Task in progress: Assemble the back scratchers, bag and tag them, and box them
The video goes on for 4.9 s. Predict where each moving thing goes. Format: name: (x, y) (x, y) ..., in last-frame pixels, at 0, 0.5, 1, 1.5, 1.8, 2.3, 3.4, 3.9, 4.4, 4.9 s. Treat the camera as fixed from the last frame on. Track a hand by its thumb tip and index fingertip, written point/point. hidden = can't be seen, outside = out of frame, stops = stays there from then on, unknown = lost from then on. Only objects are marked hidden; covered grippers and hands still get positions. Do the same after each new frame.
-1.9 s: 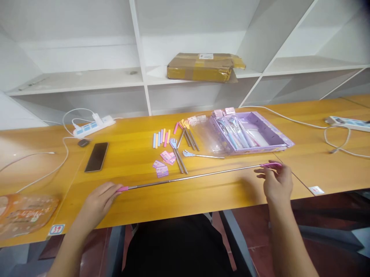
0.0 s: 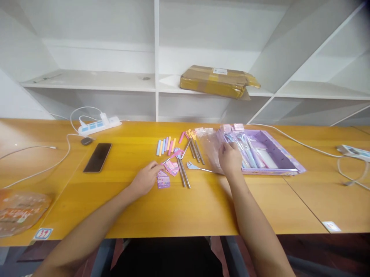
pink telescopic back scratcher: (168, 159) (172, 161) (178, 169) (183, 168) (177, 171) (177, 172) (175, 174) (160, 164) (156, 162) (152, 162)
clear plastic bag: (217, 148) (149, 154) (160, 160) (122, 144) (127, 148) (129, 149) (140, 149) (135, 149) (140, 152) (144, 155)
left hand: (157, 171)/(165, 170) (172, 181)/(174, 172) (173, 182)/(172, 186) (143, 152)/(144, 156) (144, 152)/(144, 156) (144, 153)/(144, 157) (162, 168)/(162, 166) (152, 158)/(152, 160) (152, 158)/(151, 159) (163, 169)/(163, 170)
right hand: (223, 147)/(219, 145) (172, 184)/(163, 176) (174, 171)/(172, 173) (185, 169)/(182, 174) (178, 172)/(174, 173) (178, 175)/(173, 173) (174, 176)/(174, 165) (176, 174)/(178, 180) (177, 175)/(177, 177) (173, 179)/(174, 178)

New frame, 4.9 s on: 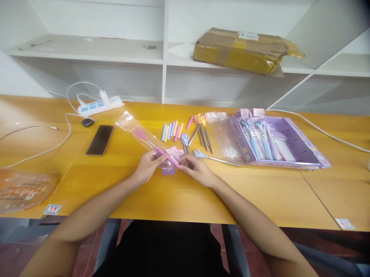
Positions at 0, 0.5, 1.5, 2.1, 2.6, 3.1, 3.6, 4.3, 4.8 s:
pink telescopic back scratcher: (156, 147) (150, 141) (161, 149) (161, 149) (160, 149) (165, 152) (179, 188) (169, 203) (172, 205)
clear plastic bag: (147, 139) (149, 139) (157, 144) (157, 143) (156, 144) (162, 147) (178, 191) (169, 204) (171, 205)
left hand: (168, 156)/(167, 156) (164, 152)/(165, 154) (179, 172)/(176, 168) (179, 173)/(176, 169) (180, 175)/(177, 170) (177, 174)/(177, 173) (174, 170)/(175, 172) (167, 152)/(168, 157) (173, 164)/(171, 160)
right hand: (178, 166)/(179, 165) (180, 177)/(180, 158) (180, 167)/(180, 167) (177, 173)/(179, 171) (176, 168)/(183, 175) (183, 160)/(180, 172) (176, 173)/(176, 177) (174, 173)/(171, 172) (177, 166)/(177, 167)

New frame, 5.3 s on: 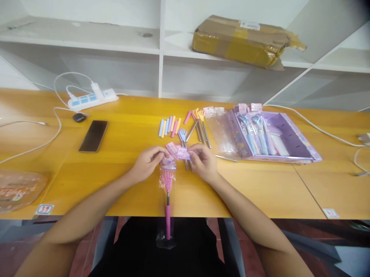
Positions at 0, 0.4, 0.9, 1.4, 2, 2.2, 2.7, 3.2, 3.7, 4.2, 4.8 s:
purple paper tag: (183, 154) (179, 150) (178, 152) (177, 151) (174, 155) (172, 156) (173, 158) (172, 161) (172, 160) (172, 162) (170, 162)
left hand: (164, 154)/(168, 157) (168, 160)/(173, 153) (167, 159)/(173, 150) (166, 157)/(173, 149) (163, 156)/(173, 148) (163, 156)/(174, 148) (164, 157)/(174, 148) (165, 157)/(174, 146) (170, 162)/(171, 141) (171, 162)/(172, 161) (172, 162)/(171, 161)
right hand: (190, 152)/(188, 150) (184, 154)/(179, 153) (185, 158)/(180, 156) (183, 156)/(180, 152) (182, 158)/(176, 151) (182, 158)/(176, 151) (182, 162)/(175, 154) (181, 163)/(174, 157) (184, 161)/(175, 154) (185, 167)/(174, 162) (183, 171)/(175, 172)

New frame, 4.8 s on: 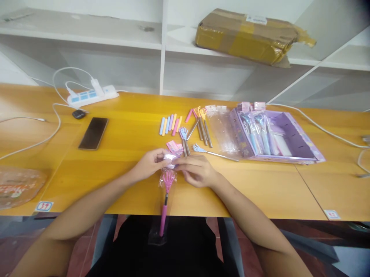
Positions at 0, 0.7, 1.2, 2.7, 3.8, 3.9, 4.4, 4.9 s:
pink telescopic back scratcher: (165, 202) (166, 203) (167, 203) (165, 202) (275, 124) (266, 128) stops
clear plastic bag: (164, 201) (165, 201) (166, 202) (165, 201) (276, 121) (264, 125) (262, 126) (262, 127)
purple paper tag: (171, 161) (173, 164) (175, 165) (173, 163) (281, 94) (263, 104) (258, 105) (258, 106)
left hand: (173, 161)/(171, 160) (174, 165)/(175, 162) (174, 165)/(176, 162) (167, 166)/(174, 164) (162, 149)/(164, 150) (161, 150)/(164, 150) (162, 150)/(165, 150) (164, 153)/(166, 155)
right hand: (184, 170)/(176, 171) (187, 173)/(179, 175) (188, 174)/(182, 177) (182, 167)/(180, 184) (273, 127)/(269, 124) (267, 131)/(265, 128) (264, 132)/(268, 127) (263, 134)/(261, 132)

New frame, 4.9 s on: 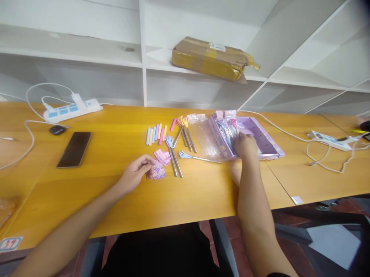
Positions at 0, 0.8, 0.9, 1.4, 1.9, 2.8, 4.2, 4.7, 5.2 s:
blue handle grip: (149, 136) (144, 136) (141, 135) (136, 142) (135, 143) (155, 160) (154, 160) (154, 160) (149, 158)
metal scratcher rod with blue claw: (199, 158) (199, 158) (199, 158) (201, 160) (199, 159) (203, 159) (181, 148) (180, 148) (178, 149)
left hand: (152, 164)/(154, 166) (145, 151)/(142, 140) (143, 149)/(142, 139) (132, 148)/(132, 144) (136, 147)/(135, 148) (151, 164)/(152, 162) (150, 163)/(153, 162) (150, 163)/(154, 161) (149, 160)/(154, 155)
right hand: (237, 138)/(236, 136) (192, 147)/(186, 147) (190, 149)/(186, 151) (174, 159)/(181, 160) (172, 156)/(177, 149) (204, 136)/(201, 150) (199, 137)/(199, 135) (198, 137)/(198, 135) (197, 139)/(199, 139)

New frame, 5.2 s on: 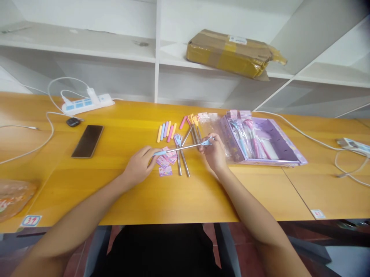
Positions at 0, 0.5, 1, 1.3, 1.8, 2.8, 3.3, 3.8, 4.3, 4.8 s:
blue handle grip: (157, 154) (155, 154) (154, 155) (154, 156) (153, 157) (155, 161) (156, 162) (156, 157) (159, 169) (84, 177)
metal scratcher rod with blue claw: (187, 147) (185, 147) (185, 148) (183, 149) (180, 152) (175, 158) (174, 159) (173, 153) (175, 171) (178, 181)
left hand: (156, 156)/(162, 151) (154, 155)/(158, 152) (153, 157)/(158, 154) (153, 157)/(157, 154) (153, 159)/(156, 155) (155, 163)/(159, 159) (156, 163)/(159, 158) (157, 158)/(157, 158) (155, 169)/(154, 171) (80, 172)/(88, 174)
right hand: (208, 138)/(209, 138) (205, 138)/(206, 140) (201, 141)/(203, 141) (196, 144)/(199, 143) (186, 152)/(192, 147) (174, 166)/(183, 157) (175, 168)/(180, 156) (181, 154)/(179, 149) (191, 172)/(187, 176) (268, 181)/(252, 180)

